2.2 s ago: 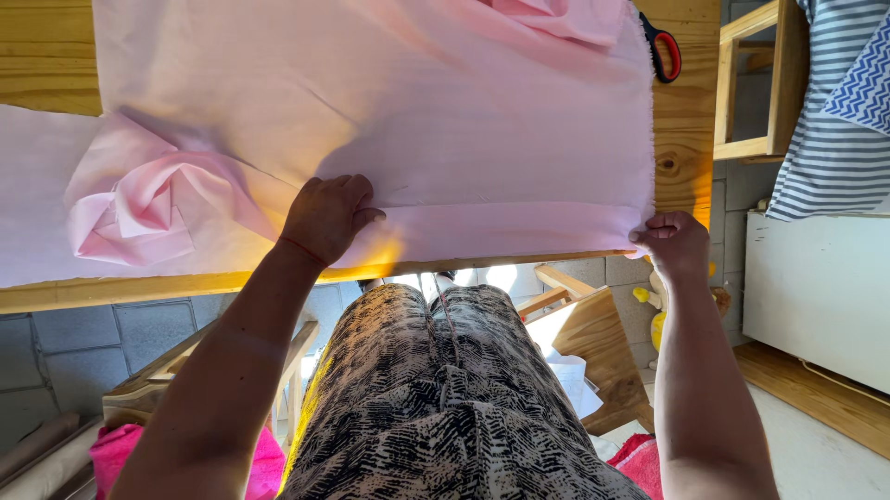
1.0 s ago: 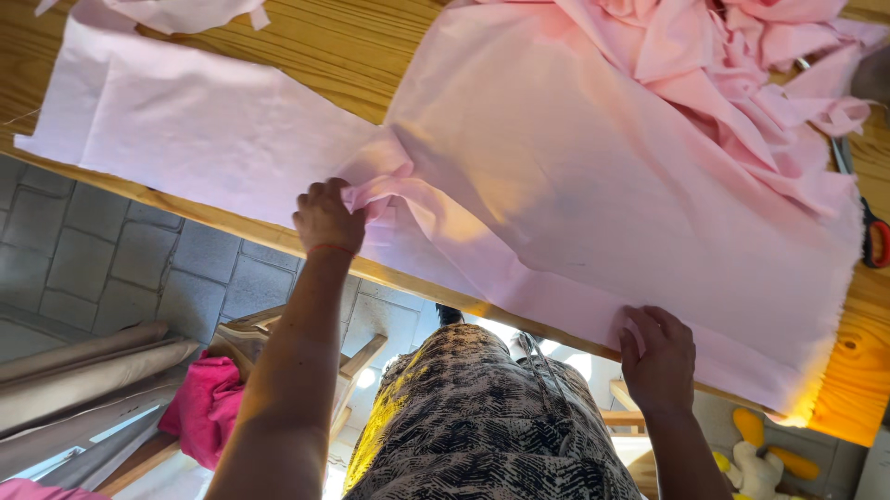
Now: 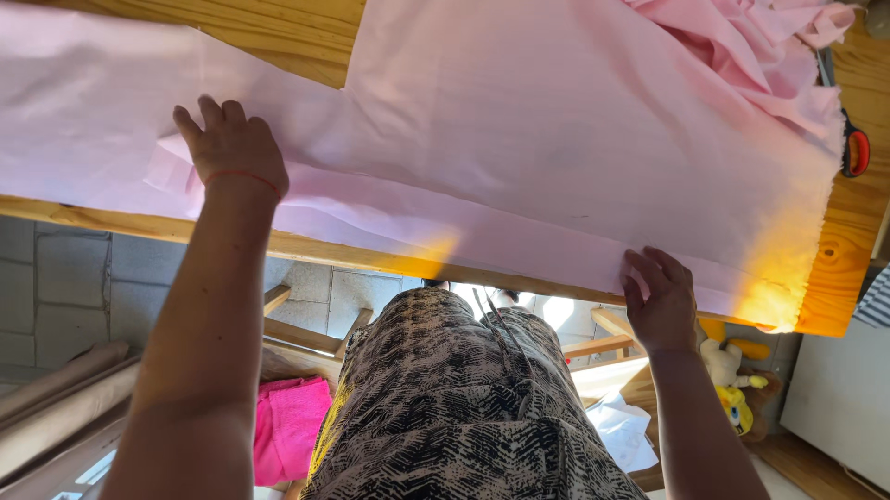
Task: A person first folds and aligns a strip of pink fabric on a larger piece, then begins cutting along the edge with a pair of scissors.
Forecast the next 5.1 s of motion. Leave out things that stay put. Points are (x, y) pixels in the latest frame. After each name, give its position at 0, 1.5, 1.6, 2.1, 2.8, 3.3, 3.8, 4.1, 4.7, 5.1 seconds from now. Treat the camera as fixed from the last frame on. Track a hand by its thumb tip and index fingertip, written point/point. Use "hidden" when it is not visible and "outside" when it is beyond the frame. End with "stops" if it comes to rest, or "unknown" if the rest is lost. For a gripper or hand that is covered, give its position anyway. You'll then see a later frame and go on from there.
long pink fabric strip: (396, 211) (414, 221) (415, 222) (415, 228) (378, 216) (388, 217) (391, 218) stops
left hand: (259, 151)/(253, 136) (410, 233)/(403, 235) (411, 237)/(404, 239) (410, 245)/(404, 244) (438, 232)/(443, 220) (459, 221)/(458, 212) (458, 217)/(457, 213) stops
right hand: (626, 278)/(629, 254) (628, 281)/(633, 253) (627, 282)/(632, 253) (630, 280)/(632, 254) (635, 275)/(638, 250) (637, 254)/(646, 247) (640, 251)/(650, 251) (640, 249)/(649, 251) (670, 269)/(683, 261) (672, 272)/(683, 264)

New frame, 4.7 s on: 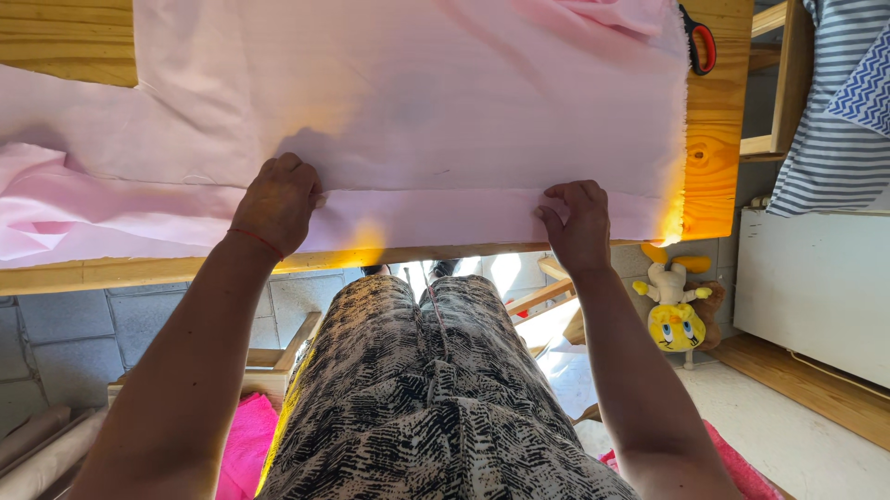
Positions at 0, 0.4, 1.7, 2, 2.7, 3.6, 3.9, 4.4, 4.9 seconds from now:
long pink fabric strip: (225, 214) (224, 212) (226, 215) (224, 217) (245, 229) (246, 220) (198, 218) (190, 215) (210, 215)
left hand: (312, 196)/(310, 194) (312, 196)/(309, 192) (288, 196)/(282, 185) (292, 202)/(286, 181) (7, 276)/outside outside outside outside (71, 244)/(74, 241)
right hand: (541, 206)/(549, 195) (544, 209)/(552, 199) (583, 197)/(590, 191) (576, 202)/(585, 184) (492, 229)/(483, 214) (352, 259)/(332, 229) (340, 261)/(320, 229) (327, 264)/(312, 235) (306, 248)/(308, 240)

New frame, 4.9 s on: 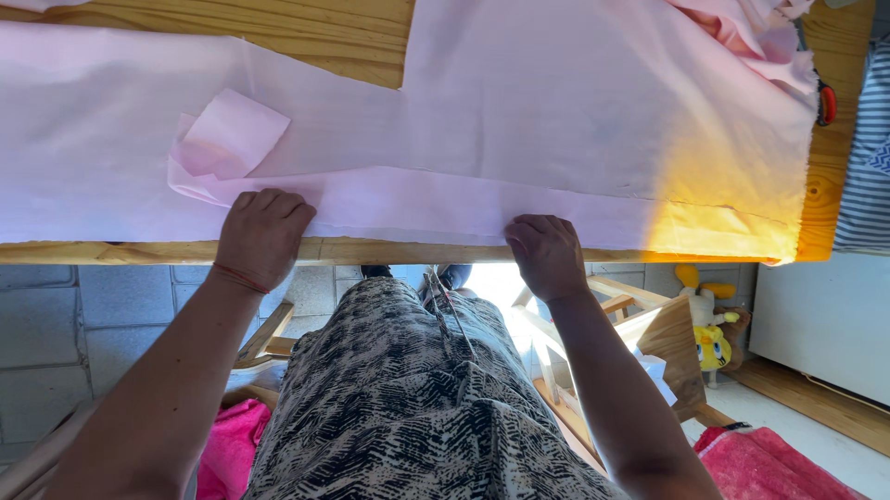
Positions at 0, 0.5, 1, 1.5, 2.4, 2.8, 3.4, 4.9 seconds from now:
long pink fabric strip: (431, 203) (429, 203) (429, 204) (432, 203) (433, 206) (430, 206) (414, 212) (420, 213)
left hand: (305, 219)/(305, 216) (297, 215)/(297, 215) (290, 219)/(291, 217) (285, 215)/(285, 218) (274, 210)/(275, 211) (260, 225)/(266, 220) (150, 194)/(149, 198) (65, 196)/(30, 178)

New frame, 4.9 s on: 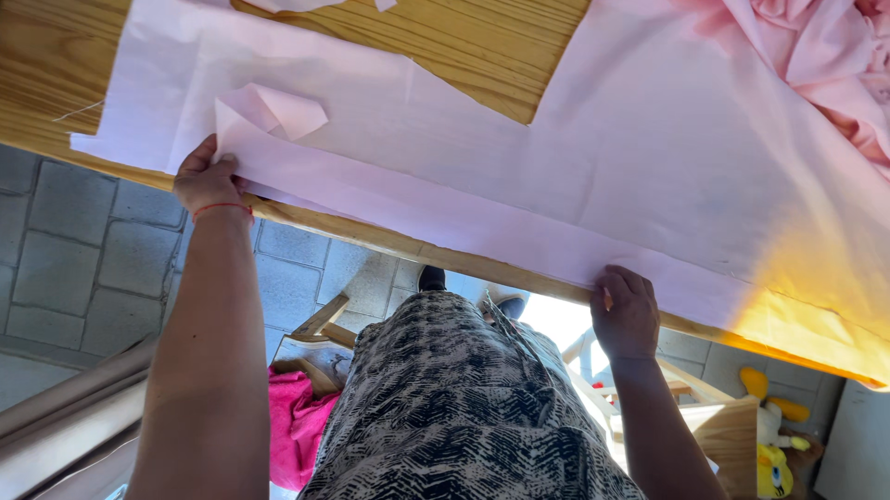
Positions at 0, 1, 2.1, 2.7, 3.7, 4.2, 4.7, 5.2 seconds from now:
left hand: (232, 155)/(214, 135) (401, 181)/(396, 180) (398, 173)/(390, 171) (389, 175)/(382, 166) (480, 308)/(514, 240) (388, 191)/(388, 147) (381, 172)/(378, 168) (380, 170)/(375, 167)

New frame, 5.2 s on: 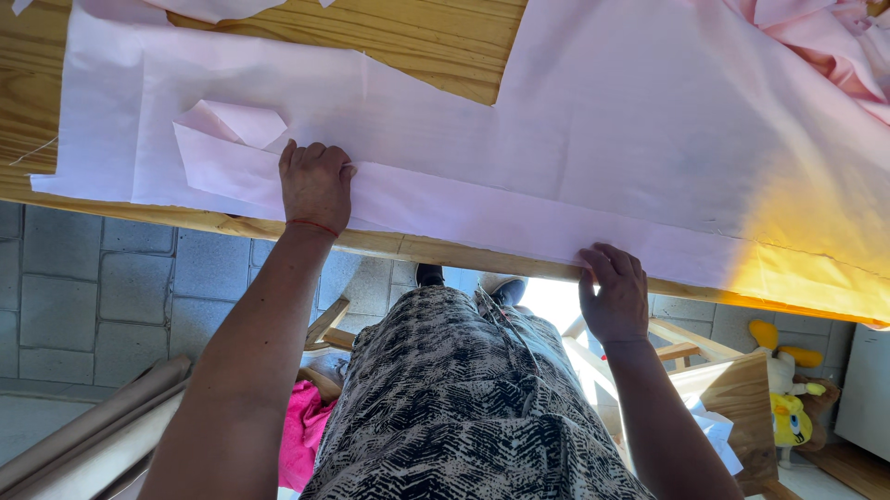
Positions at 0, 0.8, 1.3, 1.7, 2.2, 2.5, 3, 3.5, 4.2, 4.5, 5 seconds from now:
long pink fabric strip: (498, 218) (499, 219) (499, 220) (502, 221) (502, 219) (498, 218) (497, 215) (499, 214) (501, 215) (504, 213) (548, 219)
left hand: (348, 168)/(343, 166) (343, 167)/(342, 165) (347, 173)/(340, 164) (341, 171)/(336, 164) (339, 166)/(336, 163) (341, 169)/(336, 162) (342, 168)/(337, 161) (350, 170)/(334, 125) (453, 280)/(468, 200) (449, 278)/(470, 197) (605, 315)/(618, 240)
right hand: (586, 272)/(583, 254) (598, 276)/(585, 254) (610, 236)/(612, 217) (617, 224)/(620, 221) (622, 218)/(624, 217) (617, 218)/(623, 206) (566, 241)/(570, 208) (560, 250)/(576, 208) (556, 287)/(594, 218) (601, 300)/(641, 233) (871, 286)/(885, 256)

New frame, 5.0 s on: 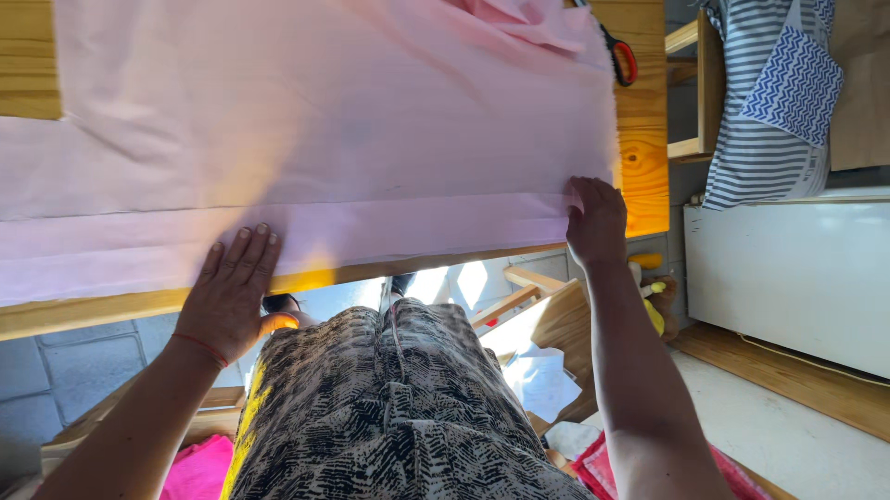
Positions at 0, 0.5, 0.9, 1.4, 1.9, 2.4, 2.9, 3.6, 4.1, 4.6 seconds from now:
long pink fabric strip: (153, 243) (170, 245) (180, 243) (176, 245) (180, 249) (169, 252) (149, 250) (151, 252) (149, 251) (143, 251)
left hand: (297, 322)/(276, 239) (307, 321)/(282, 235) (308, 319)/(280, 234) (305, 320)/(285, 232) (381, 309)/(359, 226) (387, 309)/(365, 225) (292, 288)/(224, 213) (37, 276)/outside (0, 283)/outside outside
right hand: (573, 209)/(572, 178) (584, 205)/(584, 198) (597, 190)/(597, 188) (603, 190)/(618, 173) (491, 262)/(514, 195) (467, 273)/(492, 205) (398, 276)/(417, 204) stops

